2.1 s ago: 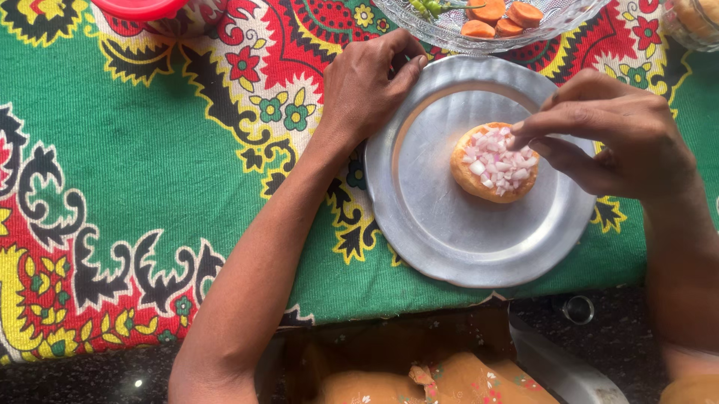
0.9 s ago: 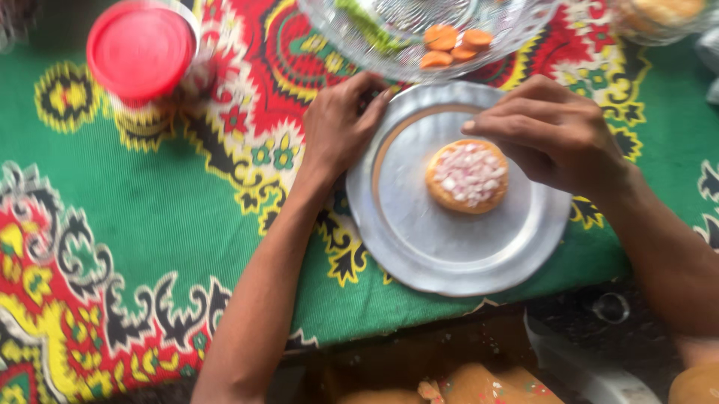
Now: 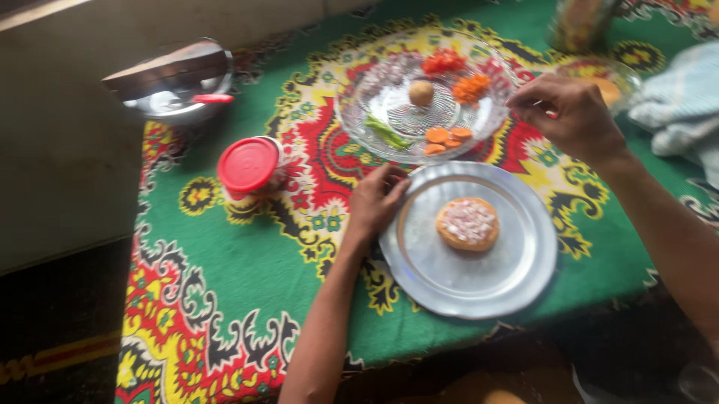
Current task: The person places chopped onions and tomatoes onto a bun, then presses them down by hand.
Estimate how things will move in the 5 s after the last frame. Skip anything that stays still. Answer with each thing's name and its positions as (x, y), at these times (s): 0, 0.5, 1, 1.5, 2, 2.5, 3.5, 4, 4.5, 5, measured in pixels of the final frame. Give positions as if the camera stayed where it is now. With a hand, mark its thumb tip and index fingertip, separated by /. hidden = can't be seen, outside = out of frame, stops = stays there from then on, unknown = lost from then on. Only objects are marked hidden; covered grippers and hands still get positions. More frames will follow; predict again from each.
pinch of chopped carrot: hidden hidden hidden hidden hidden (476, 88) (476, 159) (477, 210) (475, 210) (470, 223)
right hand: (516, 112)/(511, 100) (470, 51)/(465, 40) (472, 66)/(479, 55) (471, 82)/(460, 78) (468, 82)/(453, 83) (476, 107)/(471, 79) (492, 126)/(485, 119) (482, 225)/(466, 215) (481, 213)/(466, 201) (477, 218)/(468, 212)

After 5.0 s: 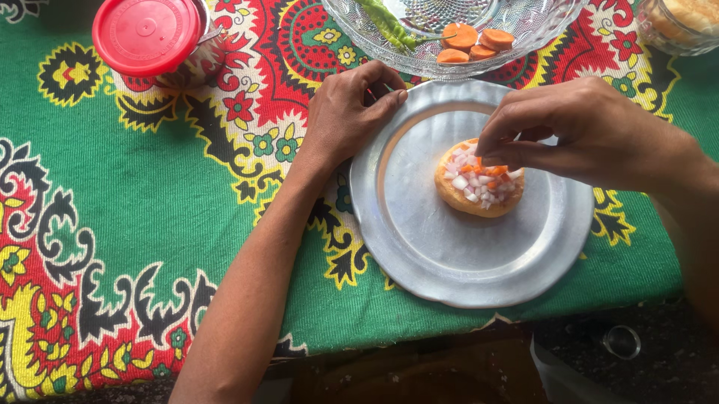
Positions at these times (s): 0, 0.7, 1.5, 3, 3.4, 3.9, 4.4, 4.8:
pinch of chopped carrot: (483, 167) (478, 172) (483, 170) (473, 164) (475, 171) (468, 171) (462, 172) (473, 171)
left hand: (403, 94)/(399, 87) (399, 90)/(397, 83) (396, 88)/(394, 80) (456, 170)/(449, 157) (432, 182)/(454, 161) (441, 180)/(461, 166) (427, 179)/(450, 155) (425, 178)/(455, 162)
right hand: (496, 163)/(483, 151) (500, 181)/(480, 168) (506, 158)/(480, 147) (491, 178)/(495, 161) (496, 188)/(493, 171) (480, 180)/(479, 161) (468, 194)/(469, 179) (488, 167)/(482, 151)

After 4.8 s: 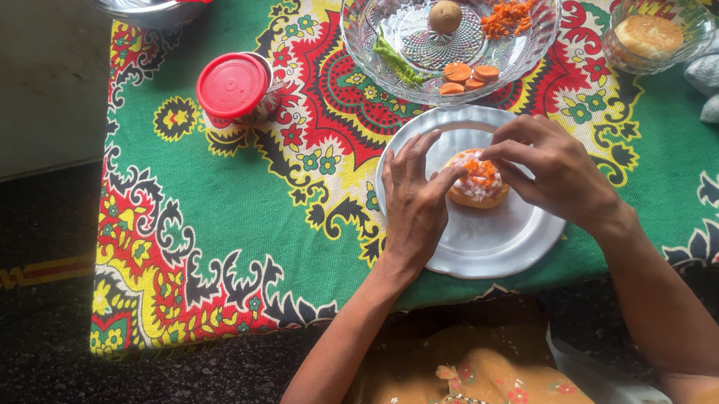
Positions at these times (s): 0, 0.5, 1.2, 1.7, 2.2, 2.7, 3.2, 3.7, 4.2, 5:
left hand: (441, 181)/(464, 165) (442, 183)/(467, 169) (430, 186)/(450, 158) (435, 186)/(460, 159) (437, 185)/(459, 157) (437, 187)/(456, 156) (445, 192)/(469, 168) (441, 190)/(464, 166) (438, 188)/(460, 157) (435, 186)/(452, 148)
right hand: (492, 168)/(485, 155) (477, 180)/(474, 163) (488, 165)/(477, 157) (493, 176)/(478, 169) (501, 182)/(479, 172) (500, 183)/(481, 172) (508, 176)/(490, 166) (514, 178)/(502, 167) (525, 175)/(512, 166) (524, 34)/(527, 15)

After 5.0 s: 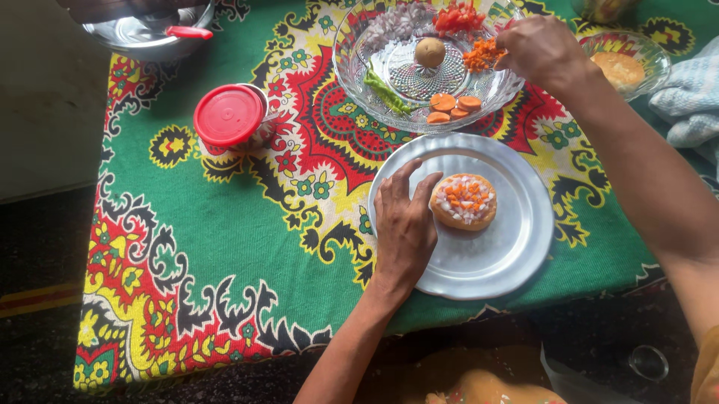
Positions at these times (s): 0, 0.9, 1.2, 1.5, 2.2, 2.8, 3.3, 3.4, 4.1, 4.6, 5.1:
pinch of chopped carrot: (498, 54) (478, 140) (472, 167) (467, 184) (462, 183) (467, 187) (467, 187) (467, 187) (467, 187) hidden hidden
left hand: (422, 208)/(437, 172) (424, 184)/(427, 161) (392, 177)/(418, 151) (398, 165)/(424, 138) (420, 172)/(446, 151) (430, 173)/(460, 170) (430, 172)/(449, 151) (430, 172)/(449, 151) (414, 168)/(444, 154) (418, 167)/(442, 153) (405, 164)/(430, 147)
right hand: (501, 65)/(503, 49) (489, 142)/(479, 134) (480, 172)/(469, 161) (477, 185)/(466, 174) (473, 182)/(461, 173) (487, 170)/(477, 165) (485, 176)/(480, 166) (491, 172)/(483, 158) (485, 181)/(472, 174) (480, 173)/(468, 162) (490, 178)/(485, 167)

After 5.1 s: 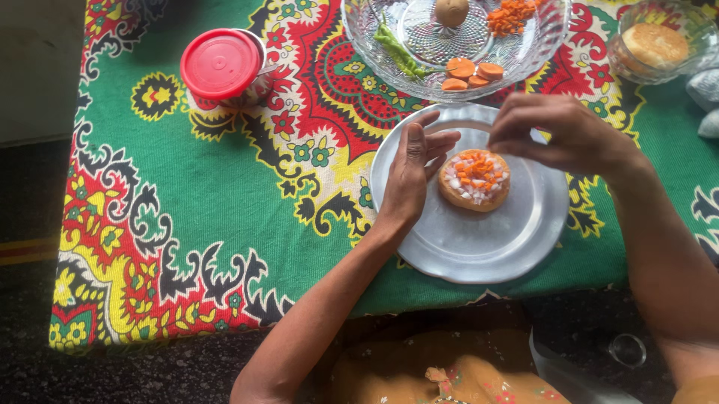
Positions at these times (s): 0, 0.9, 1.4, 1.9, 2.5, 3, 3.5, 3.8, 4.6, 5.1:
pinch of chopped carrot: hidden hidden hidden (508, 20) (511, 67) (514, 129) (486, 181) (483, 187) (488, 189) (493, 186)
left hand: (410, 129)/(436, 114) (417, 131)/(446, 122) (420, 129)/(450, 119) (417, 127)/(450, 119) (419, 125)/(450, 115) (428, 128)/(461, 118) (438, 135)/(461, 122) (448, 140)/(461, 128) (475, 198)/(465, 140) (480, 195)/(471, 137)
right hand: (497, 152)/(494, 139) (505, 185)/(486, 176) (533, 25)/(533, 16) (498, 39)/(522, 23) unknown

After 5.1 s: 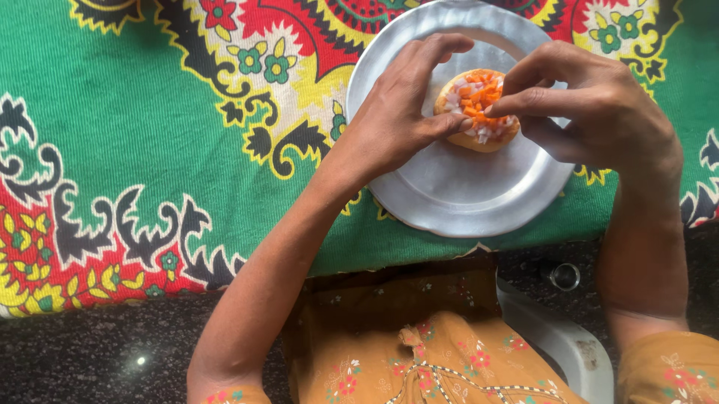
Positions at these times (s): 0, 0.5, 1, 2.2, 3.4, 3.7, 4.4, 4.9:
pinch of chopped carrot: hidden hidden hidden outside (496, 87) (473, 92) (481, 103) (481, 103)
left hand: (465, 124)/(467, 44) (461, 32)/(467, 25) (461, 26)/(467, 23) (449, 10)/(466, 16) outside/(461, 14) outside/(461, 12) (427, 2)/(465, 14) (429, 3)/(465, 15)
right hand: (521, 115)/(498, 107) outside outside outside (510, 92)/(502, 76) (488, 95)/(483, 78) (482, 95)/(465, 78) (481, 100)/(461, 83)

